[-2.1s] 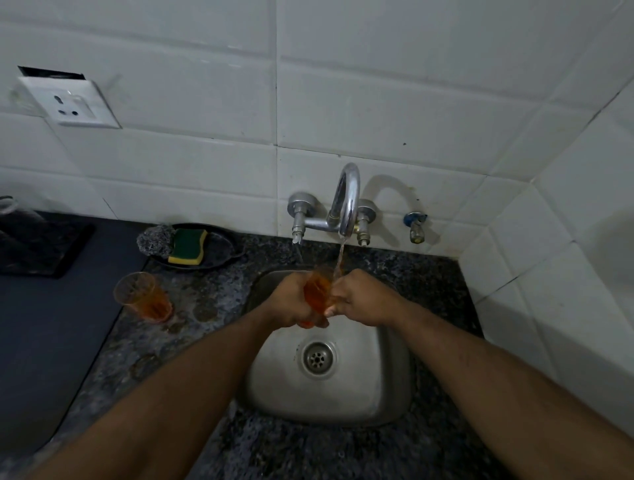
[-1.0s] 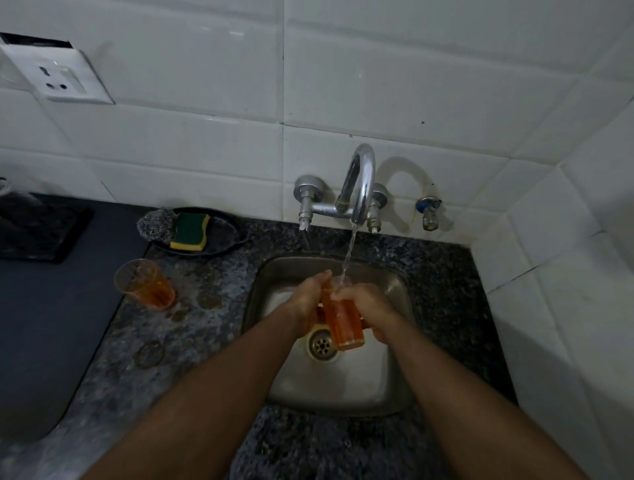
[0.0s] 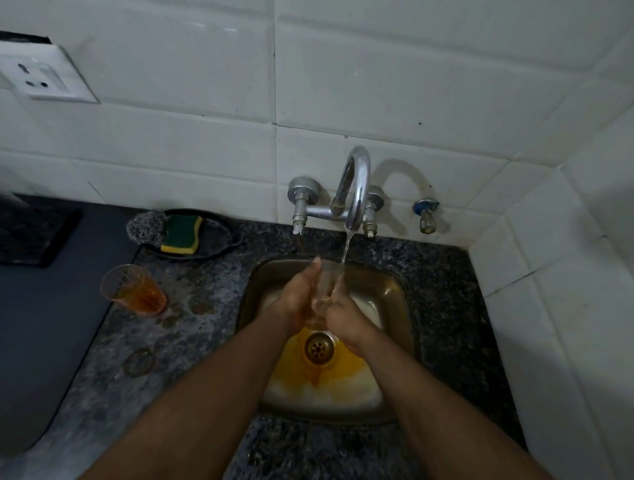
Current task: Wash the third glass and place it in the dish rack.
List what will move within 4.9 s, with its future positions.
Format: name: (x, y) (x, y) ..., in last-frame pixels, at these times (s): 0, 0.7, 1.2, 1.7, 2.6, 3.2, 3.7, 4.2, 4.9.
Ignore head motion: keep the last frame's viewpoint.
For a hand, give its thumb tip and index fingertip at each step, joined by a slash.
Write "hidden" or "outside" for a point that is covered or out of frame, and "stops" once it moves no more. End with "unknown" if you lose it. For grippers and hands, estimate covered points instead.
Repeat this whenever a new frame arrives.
clear ribbed drinking glass: (326, 291) (317, 289) (318, 293) (317, 288) (321, 291) (323, 288) (321, 295) (312, 289) (315, 292)
left hand: (322, 263)/(340, 280) (310, 258)/(312, 298) (311, 275)/(322, 294) (307, 274)/(317, 281) (309, 269)/(328, 289) (310, 276)/(327, 283) (311, 274)/(331, 296) (307, 275)/(320, 289) (314, 272)/(328, 293)
right hand: (311, 298)/(332, 270) (316, 309)/(313, 305) (322, 305)/(324, 300) (314, 306)/(309, 302) (327, 305)/(328, 289) (321, 308)/(319, 305) (328, 309)/(339, 298) (334, 307)/(324, 288) (313, 313)/(305, 304)

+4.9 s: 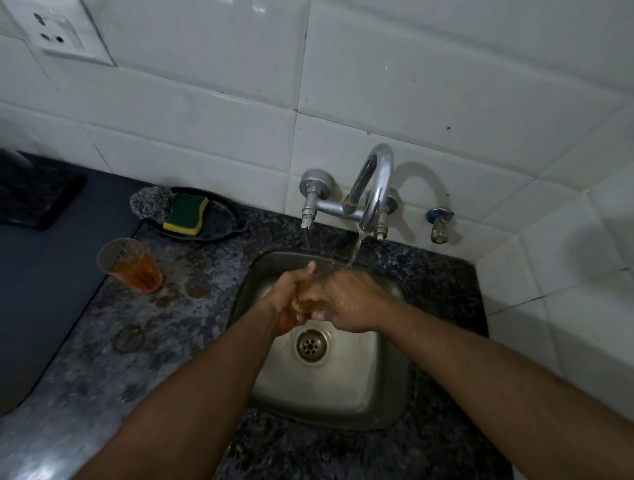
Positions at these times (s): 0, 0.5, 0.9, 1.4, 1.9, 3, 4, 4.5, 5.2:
clear ribbed drinking glass: (317, 290) (321, 294) (328, 290) (337, 308) (346, 314) (320, 291) (337, 294) (344, 302) (334, 295)
left hand: (318, 268)/(330, 292) (317, 279)/(329, 300) (322, 284)/(340, 299) (325, 265)/(341, 276) (331, 274)/(348, 289) (329, 283)/(326, 287) (335, 275)/(328, 281) (336, 271)/(337, 285) (314, 268)/(338, 279)
right hand: (312, 311)/(305, 301) (325, 310)/(320, 294) (314, 310)/(338, 270) (325, 325)/(331, 300) (331, 288)/(323, 310) (340, 265)/(337, 269) (355, 274)/(348, 287) (356, 275)/(350, 297) (349, 276)/(325, 305)

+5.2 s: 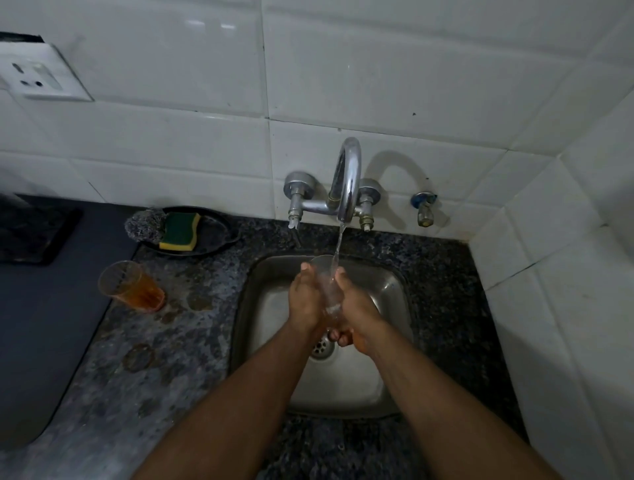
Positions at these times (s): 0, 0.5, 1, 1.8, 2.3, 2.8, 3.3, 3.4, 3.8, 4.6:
clear ribbed drinking glass: (328, 289) (323, 282) (327, 283) (318, 283) (315, 283) (318, 289) (338, 301) (338, 304) (325, 286) (331, 280)
left hand: (306, 266)/(331, 273) (325, 259)/(337, 274) (325, 263)/(338, 272) (307, 266)/(328, 272) (320, 266)/(326, 271) (331, 265)/(332, 271) (342, 265)/(335, 276) (339, 263)/(341, 278) (303, 252)/(314, 262) (288, 229)/(290, 224)
right hand: (339, 268)/(321, 300) (328, 260)/(317, 294) (349, 266)/(332, 289) (335, 265)/(322, 297) (340, 278)/(321, 298) (329, 275)/(323, 304) (329, 284)/(329, 309) (339, 282)/(323, 309) (331, 279)/(311, 290) (320, 308)/(328, 270)

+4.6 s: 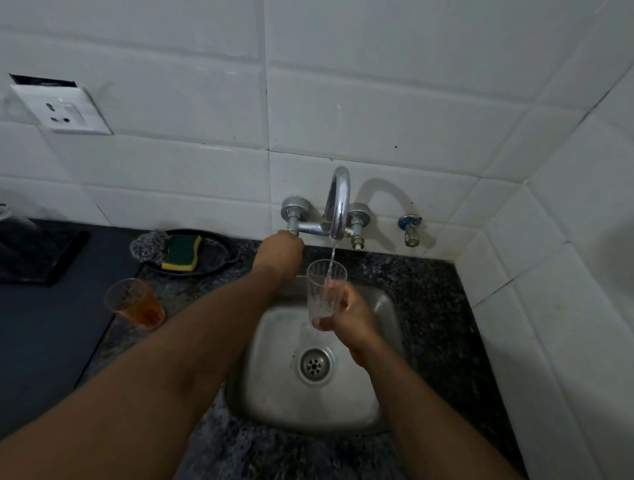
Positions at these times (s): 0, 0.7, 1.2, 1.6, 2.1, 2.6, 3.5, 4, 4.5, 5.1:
clear ribbed drinking glass: (325, 295) (328, 319) (333, 315) (329, 304) (330, 303) (332, 304) (332, 306) (320, 331) (137, 369) outside
metal tap handle: (293, 237) (292, 237) (291, 237) (291, 237) (291, 238) (292, 238) (292, 238) (289, 250) stops
left hand: (286, 249)/(287, 244) (285, 246)/(278, 221) (283, 246)/(276, 223) (282, 248)/(276, 222) (285, 248)/(276, 223) (285, 246)/(277, 222) (282, 250)/(277, 224) (280, 290)/(277, 284) (68, 394)/(52, 416) outside
right hand: (316, 321)/(323, 285) (326, 349)/(329, 319) (328, 312)/(348, 311) (328, 301)/(342, 287) (324, 300)/(338, 285) (323, 303)/(340, 286) (323, 303)/(340, 285) (319, 331)/(333, 324) (105, 382)/(131, 357) outside

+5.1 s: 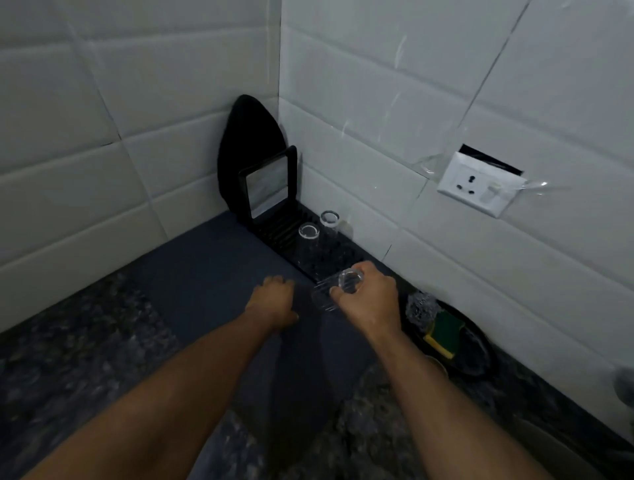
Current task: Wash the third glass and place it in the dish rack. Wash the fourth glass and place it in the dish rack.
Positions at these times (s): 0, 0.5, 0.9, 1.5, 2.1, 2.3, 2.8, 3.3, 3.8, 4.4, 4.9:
clear ribbed drinking glass: (338, 290) (346, 239) (349, 237) (346, 240) stops
clear ribbed drinking glass: (436, 368) (436, 368) (436, 368) (436, 368) (436, 368) (436, 368) (420, 382) (449, 416) outside outside outside
left hand: (298, 317)/(287, 291) (312, 319)/(291, 272) (311, 319)/(295, 273) (312, 319)/(293, 272) (317, 324)/(311, 309) (345, 359)/(336, 352) (373, 450)/(370, 400) (378, 457)/(377, 408) outside (628, 447)/(621, 453) outside
right hand: (334, 289)/(348, 275) (345, 234)/(354, 223) (346, 230)/(352, 221) (342, 236)/(350, 221) (361, 277)/(362, 255) (383, 318)/(390, 292) (408, 416)/(439, 372) (442, 439)/(474, 414) outside outside outside

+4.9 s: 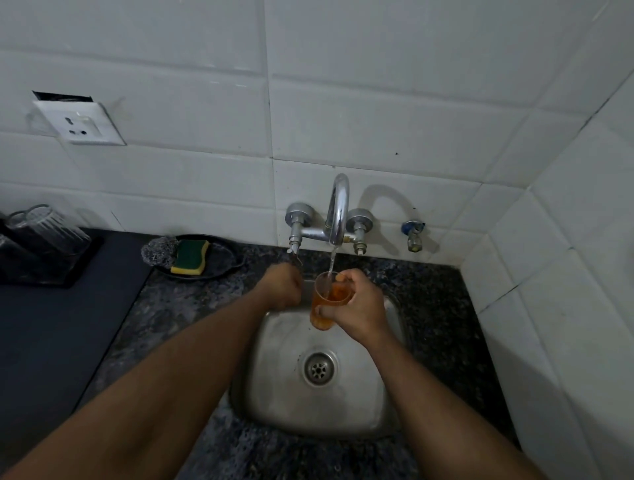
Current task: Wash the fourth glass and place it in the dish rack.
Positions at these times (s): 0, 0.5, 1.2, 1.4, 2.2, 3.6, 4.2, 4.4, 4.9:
clear ribbed drinking glass: (329, 300) (312, 294) (313, 302) (317, 291) (318, 303) (308, 330) (326, 309) (315, 323) (321, 310)
left hand: (294, 297)/(300, 294) (298, 321)/(312, 294) (306, 332)/(316, 306) (319, 318)/(319, 288) (314, 327)/(322, 299) (297, 355)/(320, 337) (322, 318)/(320, 300) (313, 347)/(322, 321) (316, 317)/(310, 310)
right hand: (316, 312)/(335, 281) (316, 312)/(311, 311) (316, 320)/(313, 317) (315, 304)/(314, 304) (316, 321)/(315, 319) (320, 333)/(314, 329) (313, 320)/(310, 330) (314, 337)/(317, 346) (308, 296)/(307, 315)

